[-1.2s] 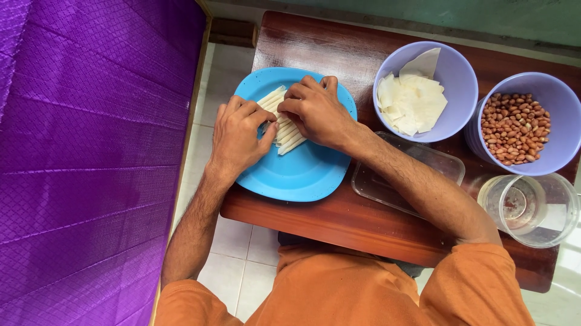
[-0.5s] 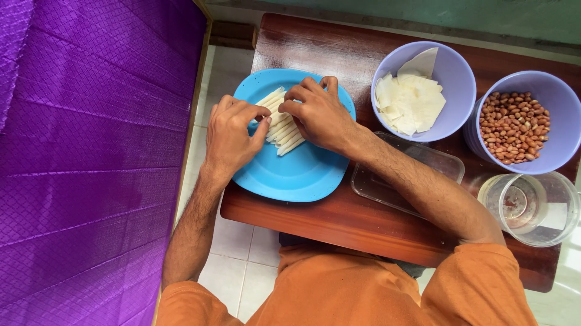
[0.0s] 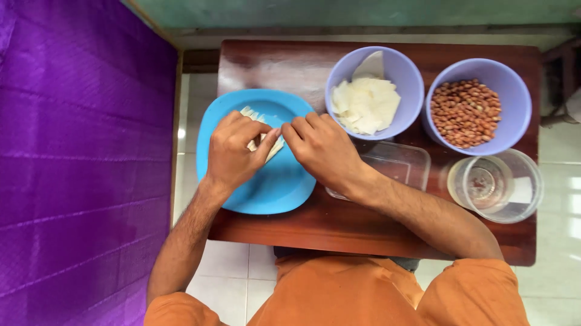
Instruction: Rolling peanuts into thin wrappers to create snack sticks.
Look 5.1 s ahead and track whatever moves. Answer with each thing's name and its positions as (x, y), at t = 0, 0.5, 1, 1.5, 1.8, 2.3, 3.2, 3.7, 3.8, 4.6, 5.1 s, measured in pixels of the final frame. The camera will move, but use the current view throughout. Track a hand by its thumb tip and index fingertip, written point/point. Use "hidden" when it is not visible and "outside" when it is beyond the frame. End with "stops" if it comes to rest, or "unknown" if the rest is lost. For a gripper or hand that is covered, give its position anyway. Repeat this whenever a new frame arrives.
thin white wrapper sheet: hidden hidden (369, 116) (368, 117) (366, 116) (374, 108) (370, 88) (387, 80) (389, 82) (387, 80) (425, 91)
left hand: (277, 127)/(270, 136) (352, 122)/(353, 121) (359, 135)/(364, 105) (354, 135)/(353, 108) (345, 119)/(342, 107) (362, 105)/(363, 95) (359, 102)/(371, 73) (393, 87)/(392, 60) (398, 89)/(396, 62) (383, 58)/(384, 59) (417, 86)/(408, 58)
right hand: (288, 122)/(293, 134) (402, 118)/(397, 118) (376, 133)/(380, 101) (382, 127)/(382, 101) (389, 114)/(388, 100) (381, 137)/(374, 100) (425, 87)/(418, 77) (396, 100)/(400, 60) (398, 96)/(401, 77) (402, 108)/(399, 96) (425, 119)/(418, 62)

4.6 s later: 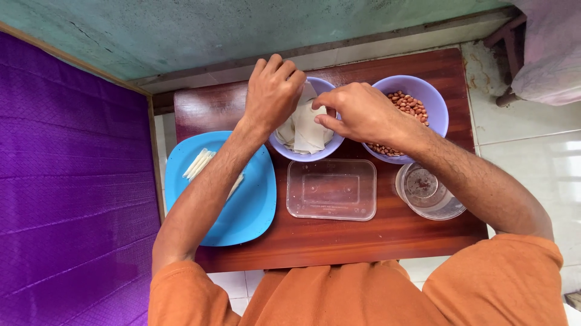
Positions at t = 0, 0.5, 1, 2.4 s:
thin white wrapper sheet: (307, 96) (320, 107) (327, 157) (318, 148)
left hand: (297, 78)/(296, 80) (310, 104)/(295, 83) (309, 165)/(288, 148) (313, 158)/(308, 139)
right hand: (323, 119)/(318, 109) (326, 132)/(310, 82) (338, 143)/(332, 141) (333, 174)/(334, 156)

